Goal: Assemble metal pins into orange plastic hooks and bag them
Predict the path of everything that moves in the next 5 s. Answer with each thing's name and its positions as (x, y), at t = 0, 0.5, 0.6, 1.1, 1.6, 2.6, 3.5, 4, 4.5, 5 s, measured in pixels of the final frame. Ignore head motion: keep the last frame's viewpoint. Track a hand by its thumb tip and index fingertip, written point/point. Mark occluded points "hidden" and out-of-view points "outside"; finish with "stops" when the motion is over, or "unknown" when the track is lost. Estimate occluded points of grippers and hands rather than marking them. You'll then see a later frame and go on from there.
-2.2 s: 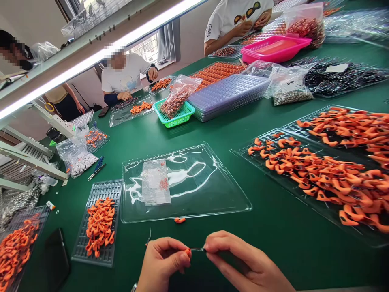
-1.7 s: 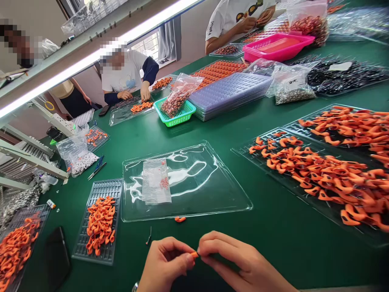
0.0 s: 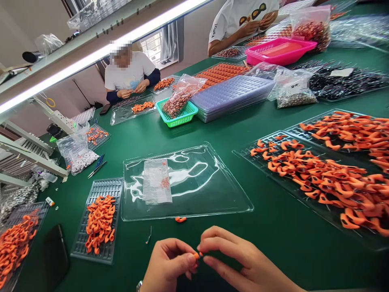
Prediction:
orange plastic hook: (181, 220) (181, 220) (181, 220) (181, 220) (181, 220) (181, 220) (206, 254) (209, 254) (201, 251) (194, 248)
thin metal pin: (150, 235) (150, 235) (150, 235) (150, 235) (150, 235) (179, 249) (218, 253) (214, 254) (213, 269) (209, 249)
left hand: (197, 256)/(197, 259) (200, 259)/(198, 261) (200, 260)/(198, 262) (200, 261)/(199, 263) (134, 231)/(134, 229) (169, 230)/(173, 226) (210, 258)/(213, 250) (219, 262)/(212, 253) (211, 272)/(204, 264) (202, 257)/(195, 249)
right hand: (207, 255)/(201, 259) (207, 258)/(201, 264) (207, 258)/(201, 264) (205, 259)/(200, 268) (176, 247)/(167, 241) (190, 248)/(189, 255) (229, 257)/(232, 258) (217, 256)/(214, 257) (219, 262)/(223, 276) (229, 254)/(225, 259)

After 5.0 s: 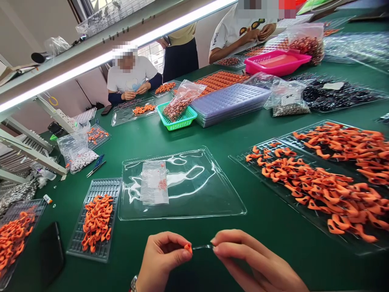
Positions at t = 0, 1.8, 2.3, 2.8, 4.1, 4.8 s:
orange plastic hook: (188, 247) (197, 254) (197, 253) (198, 255) (204, 259) (98, 221)
left hand: (196, 256)/(190, 249) (201, 258)/(197, 258) (198, 255)/(197, 256) (200, 256)/(197, 257) (205, 260)/(201, 262) (111, 210)/(114, 210)

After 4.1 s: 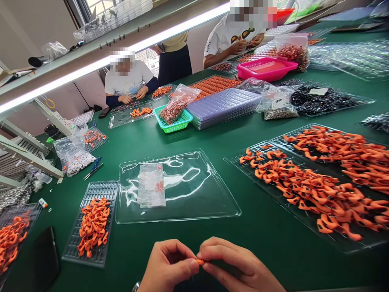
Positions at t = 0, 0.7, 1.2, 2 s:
orange plastic hook: (200, 262) (95, 224) hidden hidden
small clear plastic bag: (151, 186) (151, 186) (148, 192) (146, 174)
left hand: (201, 262)/(197, 265) (108, 213)/(111, 213) (94, 205)/(92, 210) (133, 173)/(139, 174)
right hand: (203, 262)/(200, 267) (171, 212)/(166, 209) (159, 204)/(162, 206) (153, 168)/(154, 169)

